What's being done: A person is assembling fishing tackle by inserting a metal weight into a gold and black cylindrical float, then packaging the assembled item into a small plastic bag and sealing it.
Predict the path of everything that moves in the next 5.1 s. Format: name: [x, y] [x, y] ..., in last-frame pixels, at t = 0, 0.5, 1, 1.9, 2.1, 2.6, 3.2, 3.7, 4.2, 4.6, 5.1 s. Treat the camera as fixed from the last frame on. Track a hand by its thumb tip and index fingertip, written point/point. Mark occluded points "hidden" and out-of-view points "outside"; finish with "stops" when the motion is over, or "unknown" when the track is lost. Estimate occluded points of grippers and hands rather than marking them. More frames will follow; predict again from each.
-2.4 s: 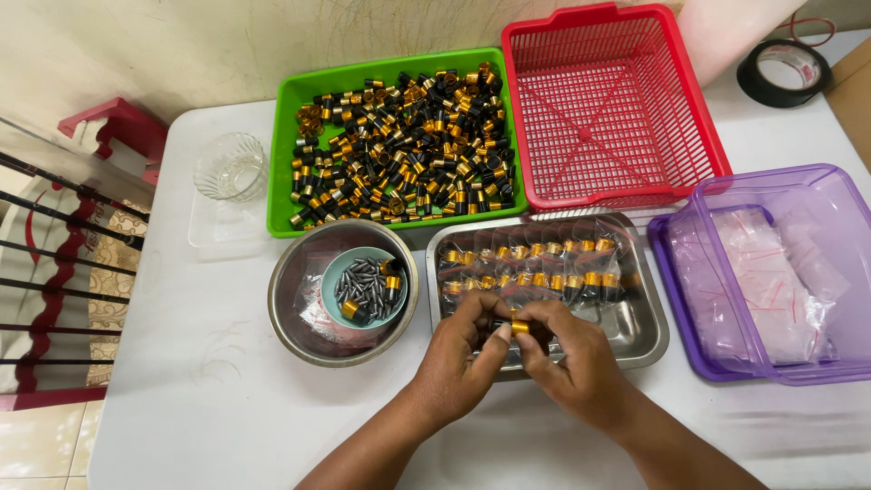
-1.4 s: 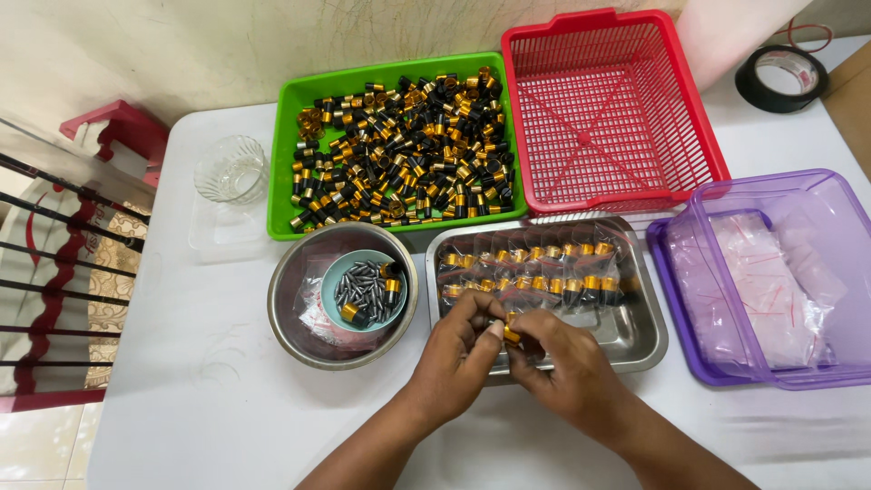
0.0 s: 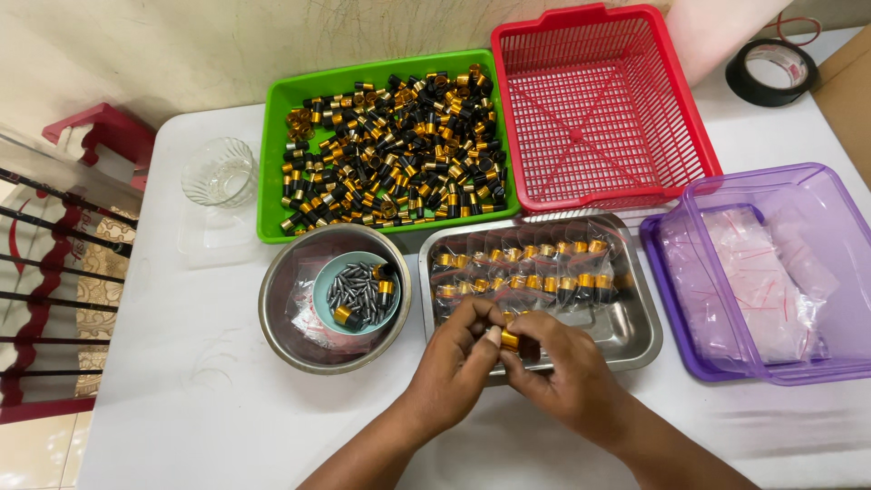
gold and black cylindrical float: [509, 339] [515, 344] [513, 341] [510, 342] [511, 336] [517, 338] [515, 338] [514, 342] [515, 339] [556, 294] [553, 285]
left hand: [498, 341]/[506, 337] [509, 356]/[515, 340] [500, 344]/[504, 333] [499, 342]/[507, 333] [500, 343]/[506, 332] [506, 352]/[510, 338] [502, 349]/[512, 336] [502, 349]/[510, 334] [504, 347]/[511, 334] [481, 314]/[479, 317] [493, 322]/[491, 310]
right hand: [503, 367]/[510, 338] [528, 352]/[519, 346] [507, 366]/[513, 344] [506, 365]/[513, 343] [510, 365]/[512, 330] [523, 359]/[510, 334] [519, 360]/[508, 333] [510, 367]/[514, 341] [515, 368]/[518, 335] [559, 323]/[570, 300] [570, 306]/[556, 302]

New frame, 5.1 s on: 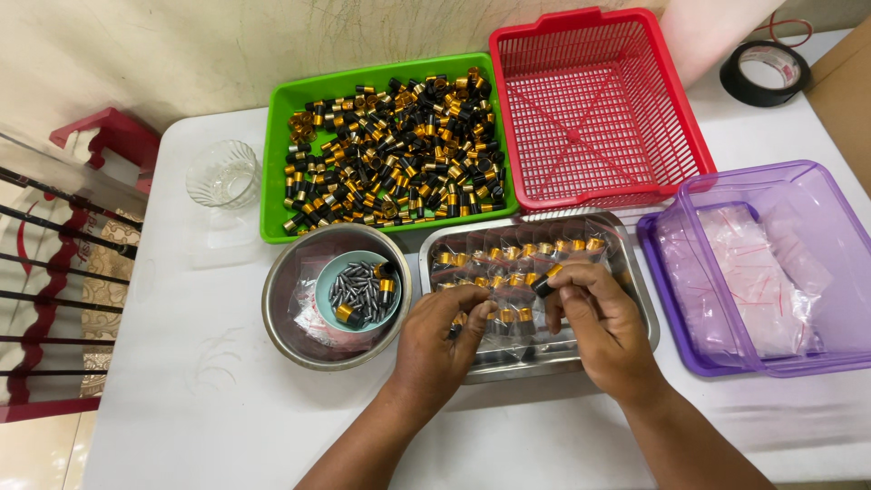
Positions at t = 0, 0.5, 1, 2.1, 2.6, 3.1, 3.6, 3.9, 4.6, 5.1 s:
gold and black cylindrical float: [548, 280] [563, 280] [539, 290] [525, 326] [600, 267] [585, 288] [582, 296] [580, 300] [576, 311] hidden
left hand: [489, 317]/[488, 305] [499, 321]/[495, 308] [504, 327]/[503, 308] [493, 341]/[514, 301] [465, 302]/[470, 283] [489, 326]/[471, 308] [508, 326]/[511, 312] [512, 329]/[503, 329] [490, 320]/[481, 314] [490, 317]/[483, 308]
right hand: [565, 301]/[551, 297] [555, 309]/[564, 301] [556, 311]/[533, 316] [521, 348]/[520, 330] [607, 274]/[584, 261] [569, 287]/[558, 289] [514, 323]/[511, 325] [524, 327]/[519, 326] [535, 312]/[526, 307] [539, 298]/[536, 325]

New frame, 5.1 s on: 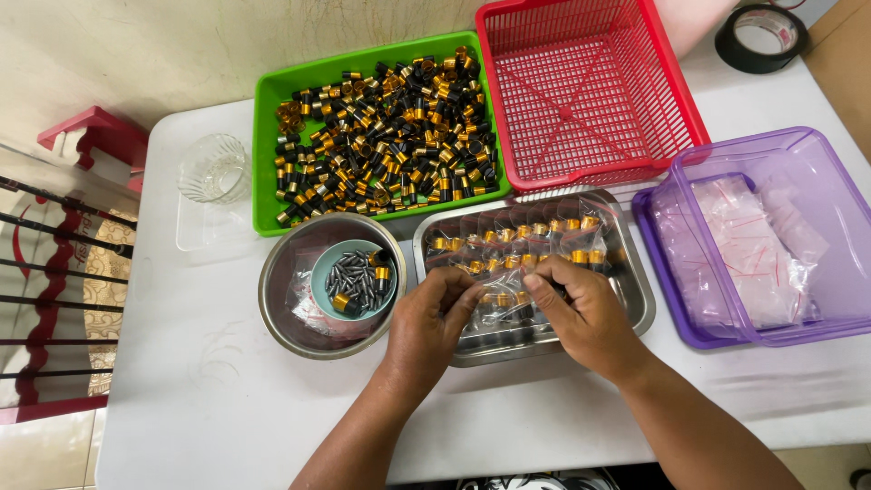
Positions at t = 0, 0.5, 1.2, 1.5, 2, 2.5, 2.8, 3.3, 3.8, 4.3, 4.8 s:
gold and black cylindrical float: hidden hidden [562, 283] hidden hidden hidden hidden hidden hidden [542, 326] [542, 322]
small clear zip bag: [501, 295] [500, 311] [489, 307] [492, 311] [490, 322] [487, 327] [491, 317] [493, 314] [489, 315] [490, 306] [486, 308]
left hand: [484, 300]/[477, 292] [524, 340]/[516, 296] [488, 326]/[488, 297] [503, 330]/[507, 312] [511, 340]/[515, 335] [519, 351]/[508, 325] [498, 343]/[492, 298] [518, 334]/[501, 299] [504, 310]/[497, 285] [496, 310]/[491, 282] [510, 320]/[492, 281]
right hand: [532, 280]/[530, 306] [505, 326]/[521, 340] [554, 303]/[535, 300] [514, 327]/[502, 319] [513, 343]/[503, 342] [509, 354]/[504, 347] [531, 334]/[502, 324] [513, 335]/[508, 326] [504, 324]/[487, 312] [505, 328]/[488, 311] [506, 323]/[497, 321]

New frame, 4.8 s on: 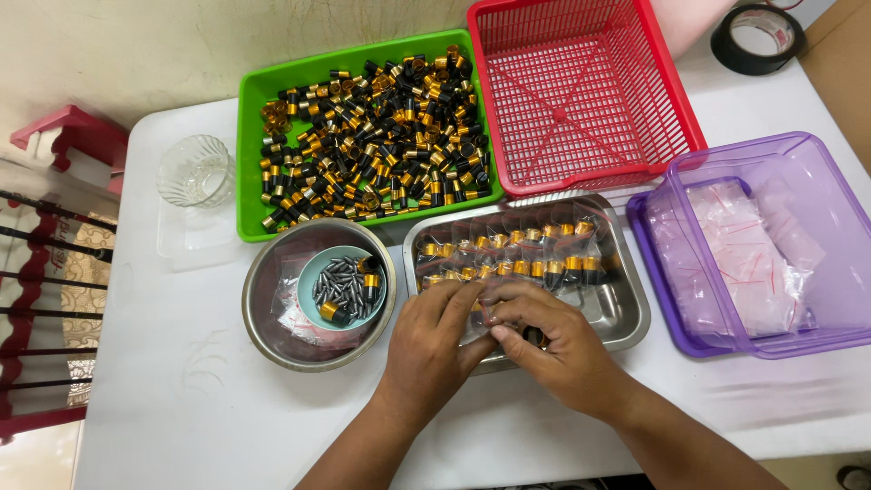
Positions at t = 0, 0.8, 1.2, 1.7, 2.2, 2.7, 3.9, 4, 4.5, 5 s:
gold and black cylindrical float: [535, 336] [534, 338] [531, 318] [527, 293] [523, 285] [501, 303] [475, 328] [473, 330] [475, 326] [454, 324]
left hand: [502, 333]/[483, 293] [484, 327]/[480, 290] [497, 326]/[478, 295] [496, 331]/[478, 293] [497, 330]/[477, 291] [503, 332]/[487, 297] [499, 328]/[494, 302] [492, 330]/[489, 304] [505, 340]/[484, 287] [493, 327]/[491, 305]
right hand: [498, 338]/[489, 336] [496, 339]/[481, 326] [542, 311]/[524, 300] [536, 298]/[523, 276] [539, 305]/[536, 281] [516, 326]/[522, 307] [493, 347]/[487, 340] [493, 345]/[480, 338] [520, 328]/[509, 325] [512, 329]/[503, 327]

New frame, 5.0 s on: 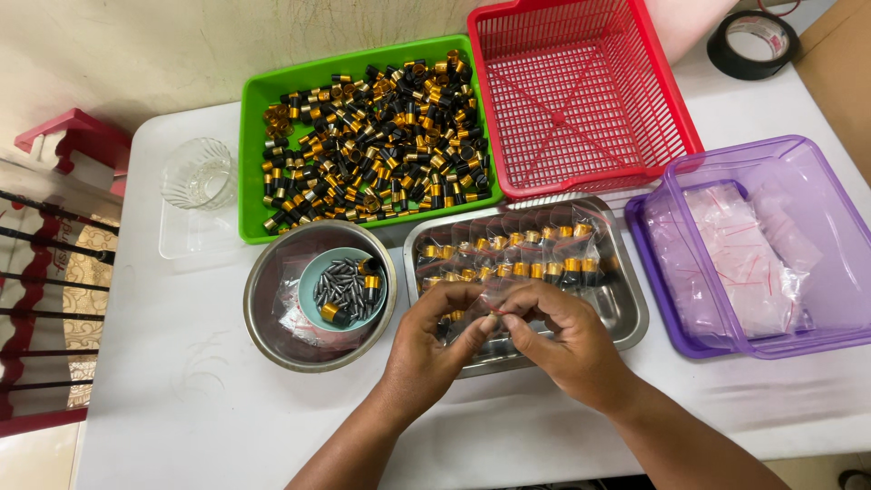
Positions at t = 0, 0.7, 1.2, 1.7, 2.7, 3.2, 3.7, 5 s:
small clear zip bag: [474, 316] [469, 322] [467, 324] [467, 326] [465, 332] [467, 334] [468, 333] [478, 335]
left hand: [492, 326]/[489, 305] [496, 330]/[483, 321] [493, 327]/[486, 324] [496, 329]/[493, 324] [497, 332]/[490, 336] stops
right hand: [510, 328]/[501, 326] [510, 323]/[505, 323] [509, 327]/[505, 327] [505, 332]/[505, 336] [506, 338]/[508, 342] [508, 336]/[506, 342] [514, 336]/[510, 340] [516, 341]/[518, 344]

